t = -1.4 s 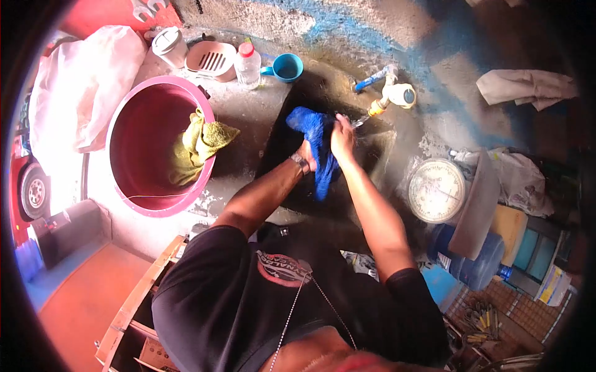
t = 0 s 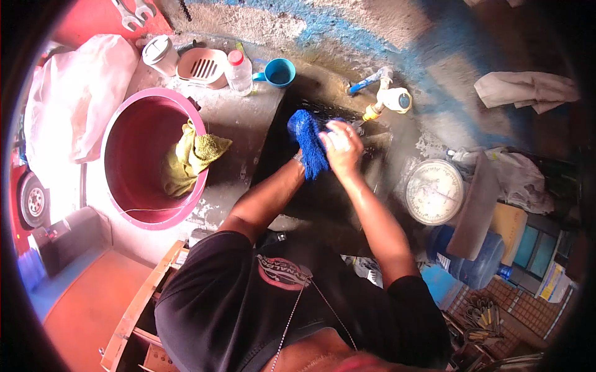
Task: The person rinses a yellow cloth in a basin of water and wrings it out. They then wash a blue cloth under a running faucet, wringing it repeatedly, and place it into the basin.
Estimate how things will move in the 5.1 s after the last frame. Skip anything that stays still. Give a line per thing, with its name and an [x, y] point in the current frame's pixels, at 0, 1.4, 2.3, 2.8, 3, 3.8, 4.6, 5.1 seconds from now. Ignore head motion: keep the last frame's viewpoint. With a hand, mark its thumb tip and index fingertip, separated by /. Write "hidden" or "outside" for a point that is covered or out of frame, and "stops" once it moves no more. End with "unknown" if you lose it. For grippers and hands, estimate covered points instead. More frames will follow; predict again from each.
blue cloth: [308, 139] [311, 141] [316, 148] [314, 138] [322, 146] [316, 139] [316, 144] [299, 156]
left hand: [323, 129]/[334, 129] [333, 130]/[328, 123] [330, 131]/[341, 125] [350, 147]/[350, 128] [349, 153]/[347, 134] [330, 131]/[341, 126] [344, 149]/[336, 142] [325, 171]/[329, 159]
right hand: [321, 136]/[332, 126] [331, 126]/[333, 117] [330, 128]/[338, 115] [328, 135]/[337, 121] [341, 124]/[348, 117] [334, 126]/[337, 116] [336, 149]/[337, 139] [349, 137]/[346, 134]

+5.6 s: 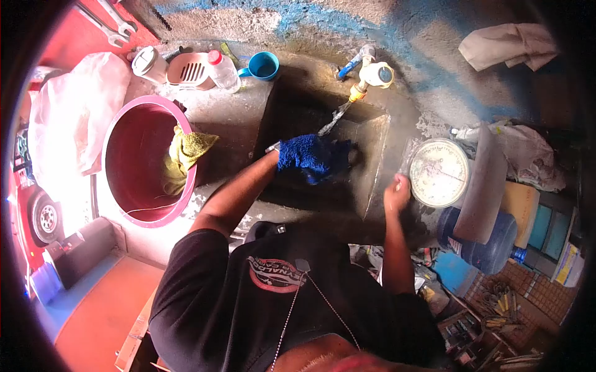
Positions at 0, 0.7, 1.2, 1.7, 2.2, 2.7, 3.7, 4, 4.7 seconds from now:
blue cloth: [309, 154] [312, 144] [335, 138] [339, 125] [336, 115] [344, 128] [336, 108] [318, 114] [329, 117]
small white soap bar: [398, 182] hidden hidden hidden hidden [392, 204] stops
left hand: [325, 171]/[331, 166] [310, 148]/[317, 151] [342, 113]/[348, 119] [325, 111]/[327, 122] [341, 113]/[341, 118] [323, 134]/[323, 131] [342, 117]/[338, 113] [298, 108]/[304, 109] [330, 100]/[326, 105]
right hand: [391, 177]/[392, 173] [347, 121]/[330, 125] [329, 102]/[335, 111] [366, 102]/[356, 104] [332, 107]/[335, 114] [360, 117]/[352, 111] [339, 142]/[349, 120] [324, 119]/[330, 110] [320, 126]/[324, 107]

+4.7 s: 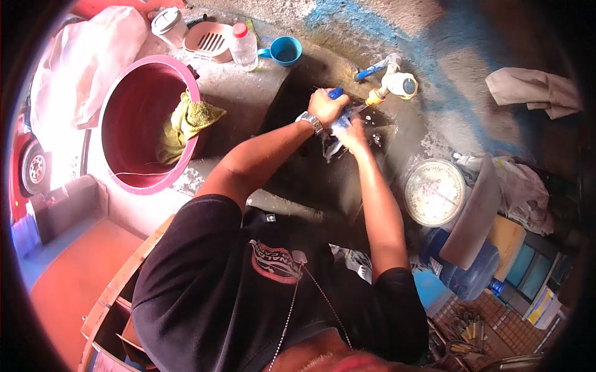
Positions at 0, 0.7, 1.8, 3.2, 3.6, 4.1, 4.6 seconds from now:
blue cloth: [340, 115] [345, 109] [349, 113] [361, 129] [356, 131] [347, 147] [325, 140]
left hand: [345, 99]/[340, 103] [345, 96]/[337, 97] [362, 94]/[360, 86] [356, 120]/[353, 117] [355, 121]/[355, 129] [339, 108]/[357, 111] [313, 115]/[338, 122]
right hand: [329, 123]/[337, 105] [349, 111]/[349, 108] [332, 110]/[340, 100] [397, 117]/[382, 113] [372, 122]/[374, 126] [385, 131]/[387, 124] [371, 216]/[384, 210]

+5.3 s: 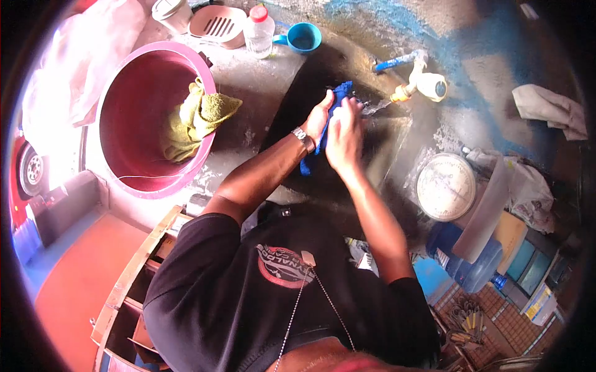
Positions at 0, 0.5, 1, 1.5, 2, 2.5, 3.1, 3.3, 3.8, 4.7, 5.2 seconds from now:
blue cloth: [330, 116] [351, 147] [339, 152] [344, 120] [316, 178] [358, 177] [356, 168] [360, 154] [340, 158] [329, 166] [341, 113]
left hand: [329, 90]/[356, 101] [358, 113]/[377, 120] [347, 108]/[361, 106] [351, 116]/[369, 123] [335, 121]/[349, 122] [364, 159]/[375, 176] [359, 127]/[362, 134] [363, 142]/[365, 147] [356, 128]/[355, 140] [361, 117]/[365, 126] [373, 108]/[371, 115]
right hand: [335, 119]/[349, 100] [363, 91]/[363, 91] [344, 109]/[342, 102] [325, 128]/[330, 111] [344, 122]/[342, 114] [381, 147]/[377, 151] [392, 171]/[381, 164] [358, 144]/[357, 150] [362, 121]/[356, 135] [363, 114]/[359, 128] [357, 92]/[361, 108]

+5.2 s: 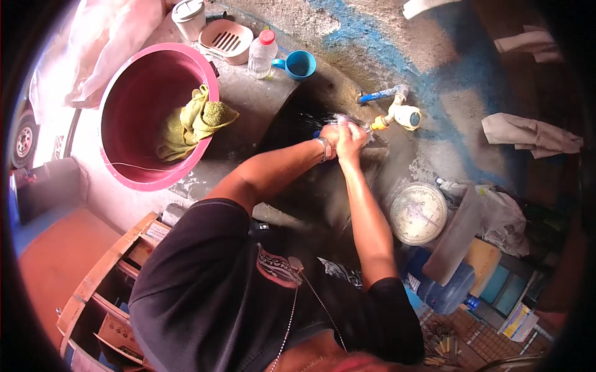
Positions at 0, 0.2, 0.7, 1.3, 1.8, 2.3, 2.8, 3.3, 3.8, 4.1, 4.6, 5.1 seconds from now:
blue cloth: [324, 138] [338, 160] [354, 148] [354, 152] [343, 136] [351, 153] [346, 152] [340, 159] [343, 146] [357, 129] [351, 140] [357, 145]
left hand: [354, 136]/[351, 143] [353, 132]/[354, 139] [347, 136]/[349, 148] [358, 137]/[358, 145] [350, 133]/[353, 144] [350, 146]/[353, 144] [339, 134]/[334, 128] [319, 123]/[357, 139] [341, 125]/[346, 136] [358, 125]/[359, 134] [339, 162]/[341, 142] [345, 139]/[353, 135]
right hand: [341, 120]/[343, 134] [353, 118]/[350, 132] [382, 123]/[372, 126] [376, 126]/[369, 125] [350, 127]/[350, 142] [389, 138]/[374, 143] [363, 163]/[369, 165] [369, 169]/[369, 165] [362, 134]/[354, 132] [353, 117]/[349, 127] [382, 129]/[380, 125] [374, 157]/[379, 146]

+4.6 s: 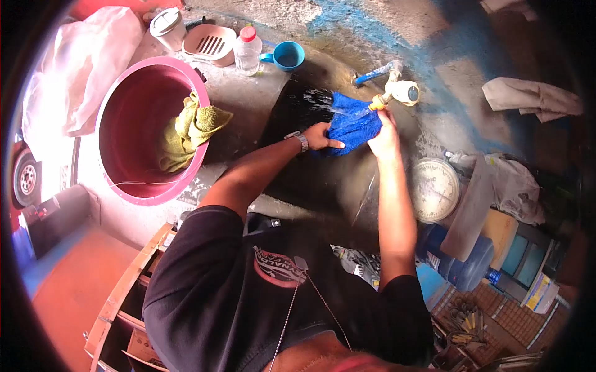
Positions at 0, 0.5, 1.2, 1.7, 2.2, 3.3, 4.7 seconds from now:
blue cloth: [352, 124] [358, 128] [332, 120] [348, 116] [345, 129] [368, 160] [347, 132]
left hand: [343, 148]/[342, 127] [346, 124]/[353, 118] [324, 101]/[341, 112] [356, 102]/[345, 105] [340, 108]/[340, 111] [392, 131]/[390, 116] [339, 142]/[331, 137]
right hand: [382, 108]/[379, 105] [378, 138]/[382, 126] [334, 129]/[337, 112] [339, 123]/[345, 117] [335, 156]/[339, 129] [383, 169]/[372, 156] [357, 117]/[355, 123]

